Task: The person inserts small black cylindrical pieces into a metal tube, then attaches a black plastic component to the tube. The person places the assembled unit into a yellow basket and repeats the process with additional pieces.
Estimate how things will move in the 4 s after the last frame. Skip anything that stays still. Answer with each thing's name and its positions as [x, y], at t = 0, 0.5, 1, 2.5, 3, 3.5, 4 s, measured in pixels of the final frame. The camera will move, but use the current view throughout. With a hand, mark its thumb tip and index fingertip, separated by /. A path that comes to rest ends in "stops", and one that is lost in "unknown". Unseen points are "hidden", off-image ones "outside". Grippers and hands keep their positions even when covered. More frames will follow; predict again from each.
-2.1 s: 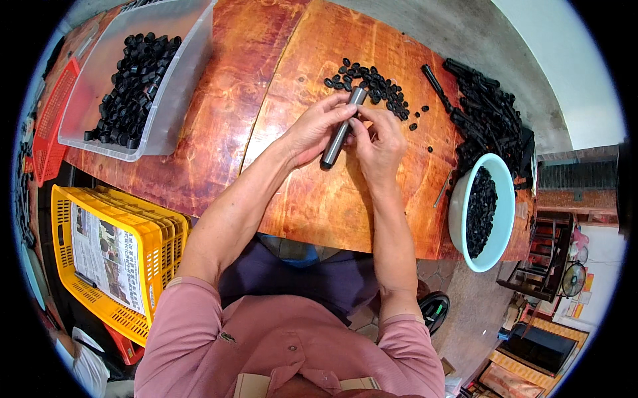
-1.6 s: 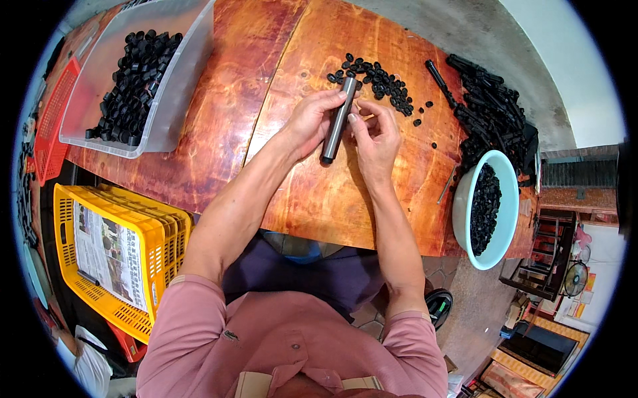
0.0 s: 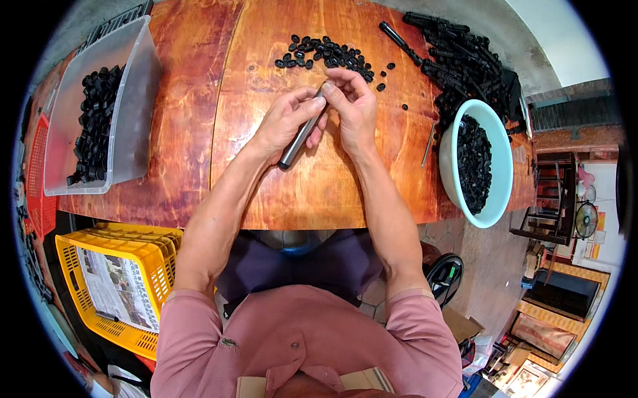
metal tube with black core fitted: [305, 129] [305, 120] [301, 100] [293, 106] [294, 110] [295, 111] [299, 113]
left hand: [322, 97]/[326, 104] [321, 101]/[329, 95] [307, 111]/[312, 85] [295, 117]/[294, 97] [296, 120]/[294, 102] [299, 119]/[296, 101] [303, 123]/[299, 107]
right hand: [325, 85]/[329, 73] [333, 83]/[338, 69] [322, 90]/[321, 81] [317, 106]/[314, 95] [318, 104]/[317, 95] [298, 57]/[314, 49] [297, 61]/[317, 49]

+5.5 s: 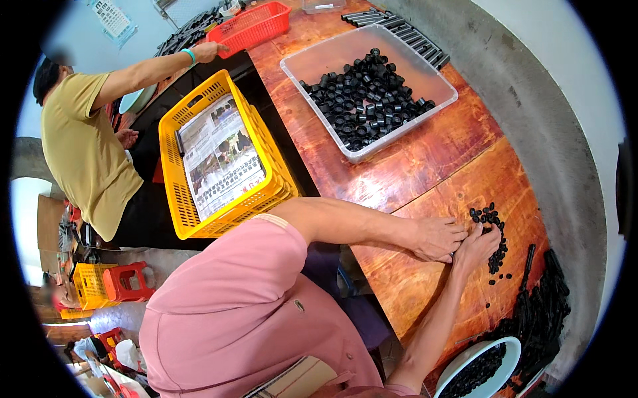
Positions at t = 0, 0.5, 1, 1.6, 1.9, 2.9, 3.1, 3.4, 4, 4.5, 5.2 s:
metal tube with black core fitted: hidden hidden [431, 227] [415, 223] [418, 227] [398, 222] [360, 235] [245, 151] [264, 167] [264, 167] [269, 169]
left hand: [448, 262]/[459, 241] [446, 261]/[457, 242] [444, 211]/[444, 225] [424, 200]/[435, 217] [430, 221]/[436, 222] [404, 213]/[408, 215] [364, 232]/[379, 217] [245, 147]/[247, 139] [264, 167]/[257, 166] [259, 160]/[252, 150] [268, 155]/[265, 154]
right hand: [480, 224]/[494, 225] [486, 223]/[498, 226] [483, 253]/[491, 252] [479, 250]/[485, 251] stops

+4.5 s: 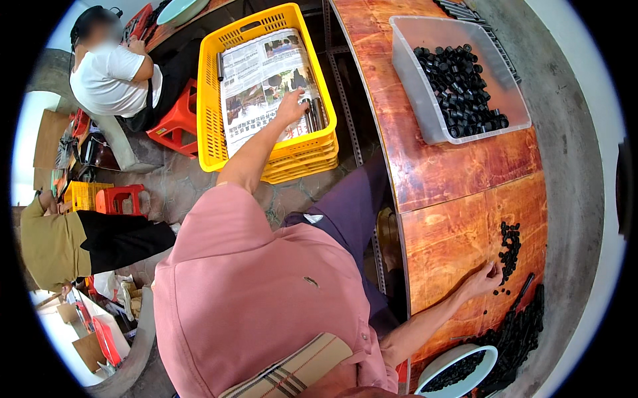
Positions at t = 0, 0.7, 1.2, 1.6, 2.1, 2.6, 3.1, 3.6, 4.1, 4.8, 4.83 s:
left hand: [308, 105]/[303, 93] [319, 103]/[314, 101] [320, 102]/[316, 100] [313, 106]/[313, 100] [314, 118]/[304, 106] [314, 118]/[308, 103] [312, 118]/[304, 104] [314, 120]/[307, 109] [305, 114]/[302, 106] [457, 99]/[470, 85] [473, 118]/[488, 105]

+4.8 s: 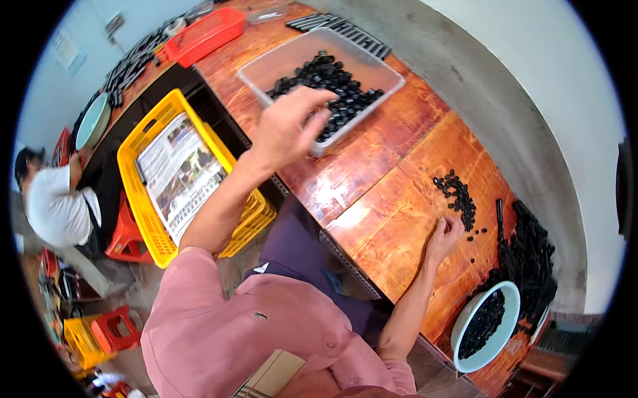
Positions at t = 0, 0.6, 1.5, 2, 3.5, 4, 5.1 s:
clear plastic bin of black caps: [324, 90] [307, 91] [272, 72] [272, 72] [272, 72] [272, 72] [280, 76]
bunch of metal tubes: [369, 42] [369, 42] [369, 42] [360, 45] [343, 134] [367, 147] [368, 154]
metal tube with side hole: hidden hidden hidden hidden [358, 149] [383, 163] [381, 174]
left hand: [325, 115]/[331, 96] [300, 145]/[295, 138] [376, 87]/[369, 67] [370, 57]/[358, 39] [347, 161]/[351, 130] [374, 175]/[373, 140] [280, 104]/[274, 102]
right hand: [443, 219]/[446, 219] [439, 216]/[440, 215] [437, 217]/[438, 217] [431, 222]/[435, 220] [434, 213]/[435, 214] stops

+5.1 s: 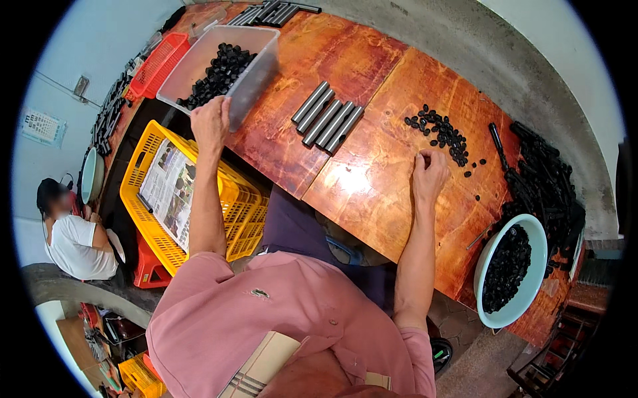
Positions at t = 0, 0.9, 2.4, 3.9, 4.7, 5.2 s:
clear plastic bin of black caps: [221, 76] [266, 72] stops
metal tube with side hole: [345, 130] [345, 130] [392, 131] [407, 130] [399, 122] [398, 121]
long black plastic insert: [498, 146] [498, 146] [498, 146] [429, 147] [418, 141] [421, 139]
left hand: [229, 99]/[225, 100] [309, 114]/[308, 94] [384, 102]/[399, 106] [416, 115]/[423, 113] [410, 109]/[410, 114] [409, 110]/[409, 111]
right hand: [421, 155]/[423, 155] [422, 155]/[424, 155] [419, 155]/[421, 155] [438, 150]/[430, 144] [433, 151]/[416, 147] [440, 153]/[426, 144]

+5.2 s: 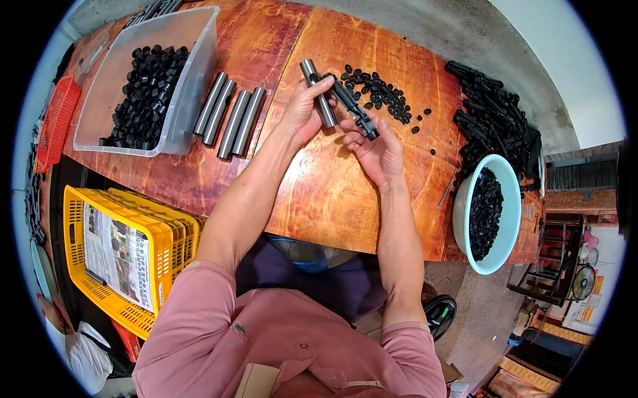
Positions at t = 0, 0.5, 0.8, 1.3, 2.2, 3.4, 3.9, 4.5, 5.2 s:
metal tube with side hole: [318, 94] [345, 129] [335, 110] [305, 77] [312, 77] [332, 76] [344, 72] [372, 77] [400, 111]
long black plastic insert: [352, 106] [399, 118] [399, 121] [337, 127] [332, 130] [345, 129] [350, 125] [351, 141] [356, 158]
left hand: [329, 77]/[329, 77] [370, 137]/[366, 123] [338, 94]/[350, 96] [291, 65]/[305, 65] [299, 65]/[318, 57] [328, 75]/[339, 82] [346, 87]/[355, 88] [367, 118]/[373, 108] [375, 134]/[382, 139]
right hand: [381, 117]/[359, 110] [401, 118]/[402, 109] [391, 115]/[390, 108] [335, 136]/[341, 120] [332, 138]/[335, 123] [340, 130]/[351, 117] [345, 126]/[358, 116] [396, 116]/[399, 110] [402, 112]/[390, 114]

